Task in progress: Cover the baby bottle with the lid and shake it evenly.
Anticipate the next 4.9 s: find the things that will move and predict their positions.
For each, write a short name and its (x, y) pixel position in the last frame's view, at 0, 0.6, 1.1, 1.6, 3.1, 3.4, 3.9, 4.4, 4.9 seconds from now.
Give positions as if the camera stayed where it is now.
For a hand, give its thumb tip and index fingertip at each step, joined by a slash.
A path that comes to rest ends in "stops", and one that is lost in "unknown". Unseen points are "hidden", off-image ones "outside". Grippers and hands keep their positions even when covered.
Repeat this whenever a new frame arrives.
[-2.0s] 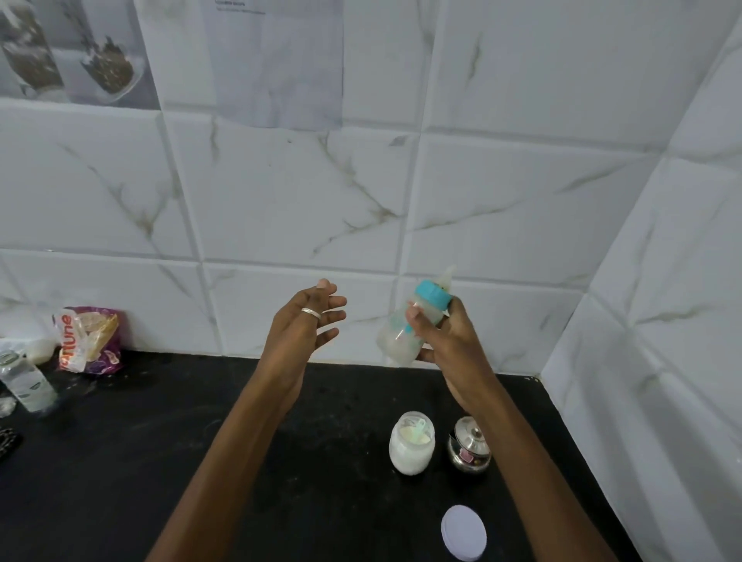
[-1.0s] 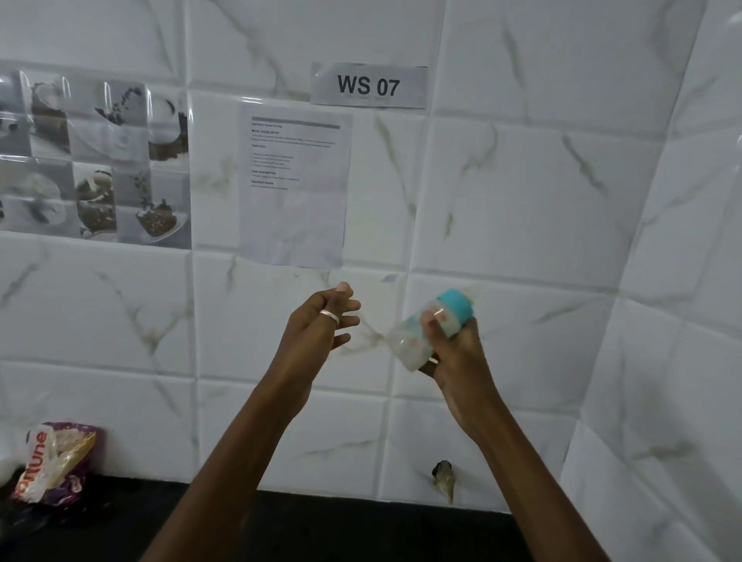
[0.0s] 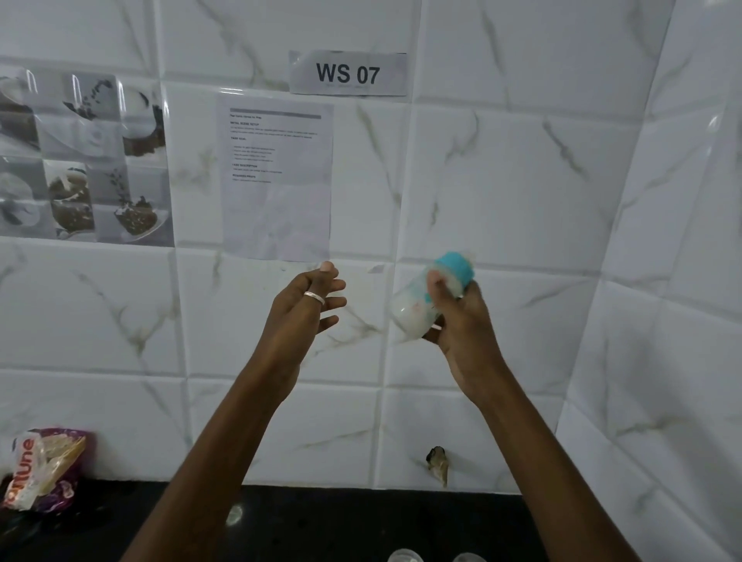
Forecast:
baby bottle with blue collar: (431, 295) (441, 298) (435, 310) (411, 329) (406, 329) (393, 340) (411, 340) (389, 354) (357, 382)
left hand: (324, 264)/(340, 272) (327, 272)/(342, 282) (325, 280)/(340, 288) (322, 285)/(336, 294) (319, 305)/(333, 310) (318, 305)/(332, 311) (311, 316)/(325, 322) (303, 321)/(318, 327) (299, 323)/(313, 328)
right hand: (430, 278)/(432, 269) (439, 282)/(442, 276) (436, 291)/(437, 286) (414, 314)/(416, 299) (403, 313)/(412, 308) (391, 322)/(403, 311) (407, 325)/(415, 317) (388, 340)/(399, 325) (357, 367)/(371, 345)

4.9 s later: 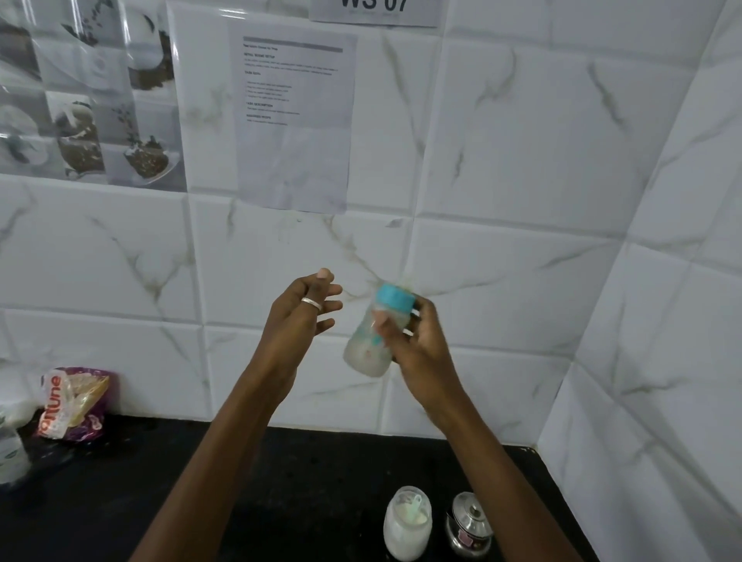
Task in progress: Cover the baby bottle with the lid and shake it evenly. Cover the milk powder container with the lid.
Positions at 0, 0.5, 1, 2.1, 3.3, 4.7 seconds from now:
baby bottle with blue collar: (379, 330) (351, 377) (318, 459) (319, 502) stops
left hand: (322, 270)/(334, 277) (339, 333)/(346, 329) (324, 452)/(316, 424) (308, 525)/(316, 486) (326, 551)/(295, 513) outside/(378, 500)
right hand: (381, 316)/(392, 296) (340, 364)/(362, 334) (306, 460)/(327, 418) (311, 517)/(324, 481) (362, 552)/(376, 506) outside/(446, 543)

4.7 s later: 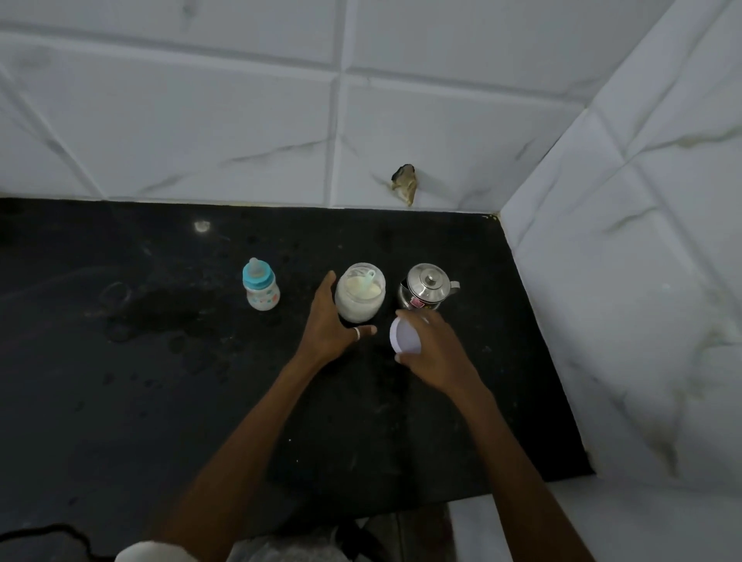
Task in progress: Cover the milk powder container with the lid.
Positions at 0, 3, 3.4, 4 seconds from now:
clear milk powder jar: (359, 293) (347, 246) (348, 250) (351, 256)
round pale lavender lid: (407, 336) (365, 224) (360, 227) (364, 233)
left hand: (376, 333)/(328, 277) (364, 258)/(328, 239) unknown
right hand: (396, 361)/(399, 311) (372, 269)/(317, 186) (329, 236)/(364, 198) (342, 262)/(362, 209)

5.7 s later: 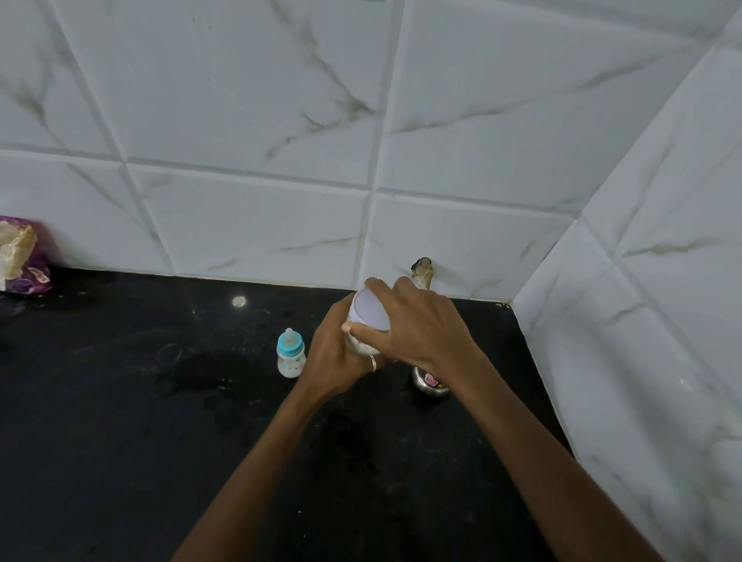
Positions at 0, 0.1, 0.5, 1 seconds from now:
clear milk powder jar: hidden (371, 328) (372, 347) (368, 362)
round pale lavender lid: (373, 309) (377, 307) (372, 333) (368, 353)
right hand: (349, 322)/(370, 275) (356, 320)/(382, 272) (386, 363)/(386, 328) (381, 372)/(378, 343)

